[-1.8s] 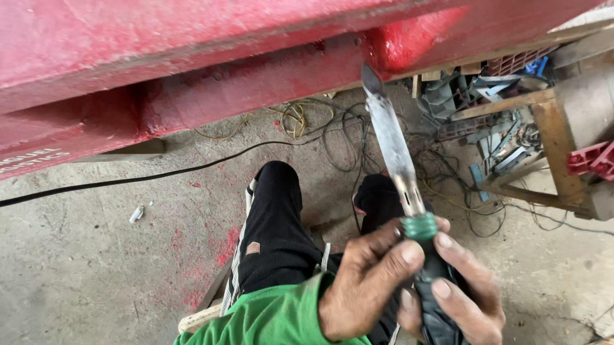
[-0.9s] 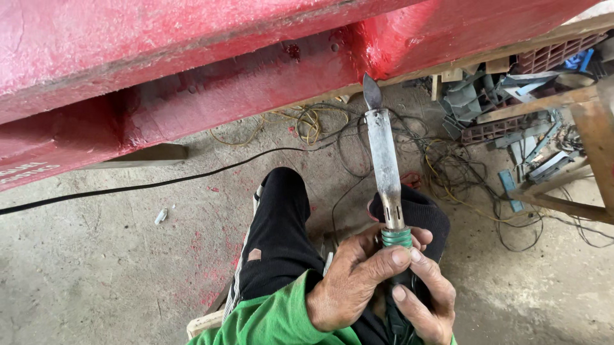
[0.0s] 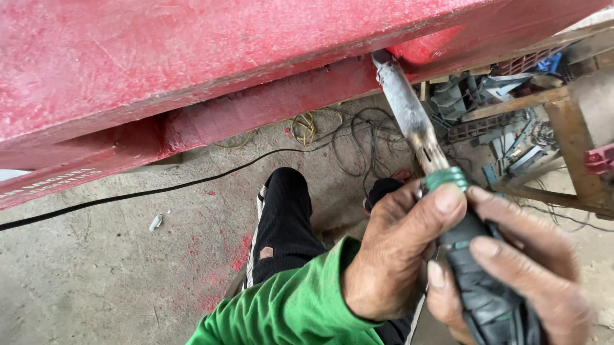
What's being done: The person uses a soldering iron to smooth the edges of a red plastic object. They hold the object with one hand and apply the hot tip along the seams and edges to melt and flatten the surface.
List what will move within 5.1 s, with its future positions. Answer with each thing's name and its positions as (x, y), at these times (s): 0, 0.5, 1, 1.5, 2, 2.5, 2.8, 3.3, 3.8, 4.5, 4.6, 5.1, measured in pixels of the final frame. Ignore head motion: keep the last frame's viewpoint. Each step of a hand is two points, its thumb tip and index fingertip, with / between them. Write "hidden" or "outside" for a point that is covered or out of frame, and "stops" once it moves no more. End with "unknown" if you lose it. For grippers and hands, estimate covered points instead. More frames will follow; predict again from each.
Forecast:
soldering iron with green taped handle: (429, 151) (453, 144) (436, 133) (412, 204) (408, 217) (405, 182) (397, 178) (404, 167) (402, 163) (395, 163) (392, 163) (401, 165)
left hand: (445, 195)/(466, 206) (472, 184)/(539, 214) (457, 171)/(492, 202) (429, 248)/(448, 241) (418, 261)/(411, 217) (321, 113)/(296, 94) (314, 109)/(294, 100) (319, 105)/(295, 100) (328, 103)/(300, 99) (324, 102)/(298, 88) stops
right hand: (429, 263)/(485, 237) (492, 260)/(552, 234) (467, 252)/(521, 217) (402, 290)/(434, 285) (409, 264)/(411, 232) (406, 219)/(421, 191) (400, 214)/(410, 186) (404, 193)/(421, 171) (399, 188)/(415, 165) (395, 185)/(411, 163) (394, 184)/(409, 162) (401, 189)/(419, 166)

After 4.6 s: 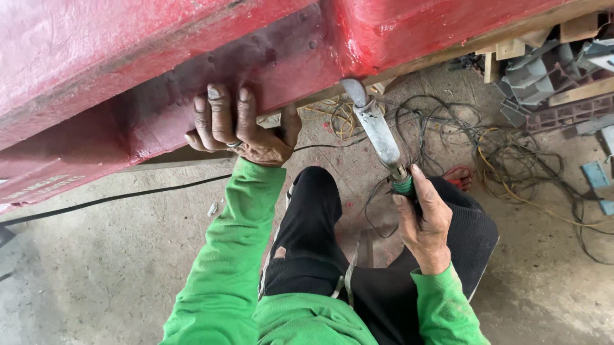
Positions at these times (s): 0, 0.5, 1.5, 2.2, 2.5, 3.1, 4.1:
soldering iron with green taped handle: (395, 167) (400, 171) (362, 197) (355, 209) (339, 218) (321, 202) (359, 187)
left hand: (291, 103)/(243, 91) (293, 102)/(244, 90) (285, 99)/(247, 89) (262, 97)/(231, 54) (264, 113)/(238, 75) (271, 108)/(243, 76) (277, 104)/(244, 74)
right hand: (398, 192)/(415, 167) (400, 200)/(420, 173) (355, 276)/(383, 222) (357, 265)/(350, 226) (338, 275)/(324, 234) (325, 254)/(298, 217) (381, 216)/(340, 209)

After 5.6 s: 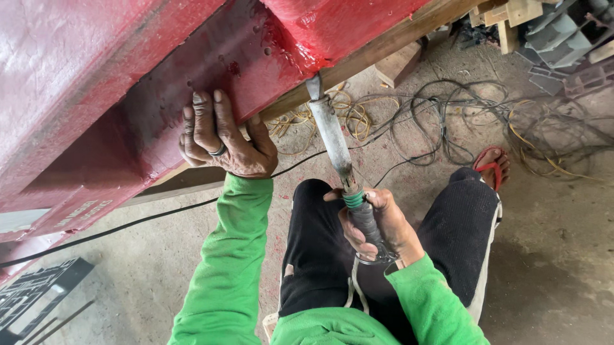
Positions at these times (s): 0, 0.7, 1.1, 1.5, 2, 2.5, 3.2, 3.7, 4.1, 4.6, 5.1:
soldering iron with green taped handle: (345, 173) (362, 165) (359, 151) (376, 144) (372, 146) (373, 145) (363, 146) (355, 149) (366, 149) (377, 151) (386, 159)
left hand: (253, 114)/(215, 94) (251, 114)/(216, 95) (253, 114)/(216, 94) (254, 114)/(216, 94) (254, 114)/(216, 93) (261, 130)/(222, 115) (376, 170)/(375, 152) (368, 169)/(370, 151) (377, 171)/(382, 151) (386, 173)/(391, 153) (392, 181)/(398, 165)
right hand: (371, 191)/(330, 198) (357, 193)/(369, 164) (353, 174)/(371, 146) (367, 162)/(385, 135) (365, 171)/(382, 143) (366, 166)/(383, 139) (367, 169)/(374, 142) (363, 171)/(369, 146) (370, 172)/(382, 147) (380, 174)/(392, 149) (392, 185)/(399, 157)

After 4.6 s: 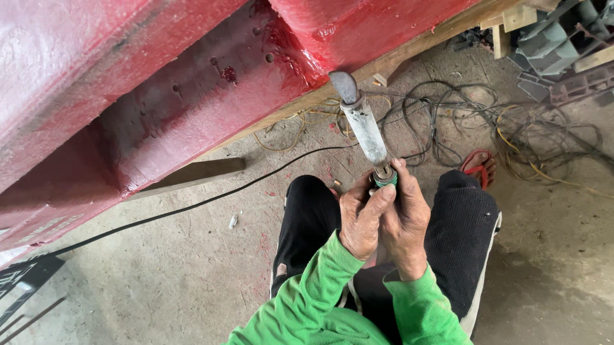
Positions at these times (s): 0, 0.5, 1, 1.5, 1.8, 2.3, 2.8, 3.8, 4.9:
soldering iron with green taped handle: (380, 164) (390, 174) (369, 204) (349, 216) (322, 216) (302, 218) (324, 222) (328, 227) (361, 202)
left hand: (390, 190)/(394, 167) (398, 202)/(403, 183) (375, 245)/(390, 235) (347, 270)/(367, 262) (326, 263)/(334, 264) (307, 270)/(311, 273) (328, 272)/(328, 278) (331, 276)/(329, 279) (364, 246)/(369, 241)
right hand: (382, 187)/(396, 162) (395, 201)/(403, 172) (379, 273)/(395, 214) (358, 316)/(381, 257) (330, 329)/(356, 261) (315, 335)/(331, 267) (334, 327)/(352, 265) (336, 333)/(354, 267) (372, 261)/(385, 223)

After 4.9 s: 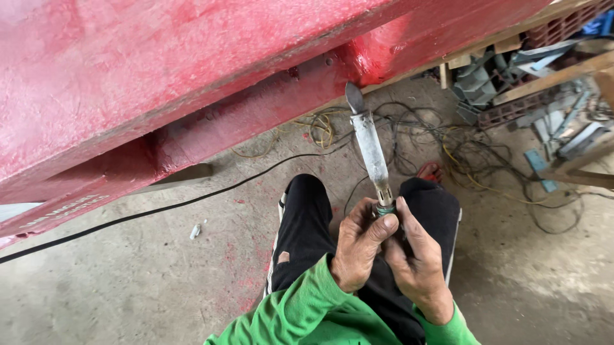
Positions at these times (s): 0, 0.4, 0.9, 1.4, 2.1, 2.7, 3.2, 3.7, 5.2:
soldering iron with green taped handle: (382, 187) (383, 167) (400, 163) (409, 166) (383, 170) (392, 186) (389, 189) (387, 190) (339, 150)
left hand: (390, 219)/(391, 217) (389, 191)/(392, 177) (408, 186)/(413, 170) (419, 192)/(417, 182) (396, 192)/(392, 183) (405, 216)/(401, 213) (394, 222)/(399, 218) (390, 226)/(397, 225) (323, 105)/(361, 132)
right hand: (388, 237)/(401, 204) (387, 201)/(401, 173) (402, 193)/(418, 166) (414, 200)/(427, 173) (391, 202)/(400, 174) (400, 236)/(412, 202) (388, 249)/(409, 208) (388, 270)/(406, 220) (364, 201)/(346, 115)

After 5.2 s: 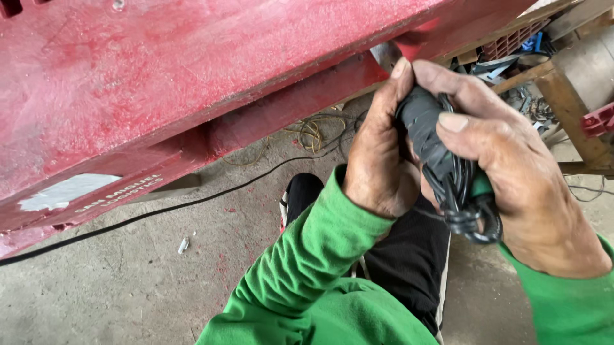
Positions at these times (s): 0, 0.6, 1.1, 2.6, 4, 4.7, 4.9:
soldering iron with green taped handle: (414, 103) (415, 191) (388, 171) (388, 173) (380, 148) (407, 154) (418, 157)
left hand: (396, 72)/(427, 91) (423, 216)/(421, 212) (346, 149)/(332, 136) (408, 205)/(397, 195) (393, 166)/(386, 154) (415, 186)/(411, 175) (425, 189)/(421, 179)
right hand: (457, 126)/(418, 77) (415, 258)/(429, 205) (388, 208)/(402, 176) (411, 203)/(391, 227) (378, 172)/(390, 147) (416, 197)/(431, 159) (428, 205)/(440, 165)

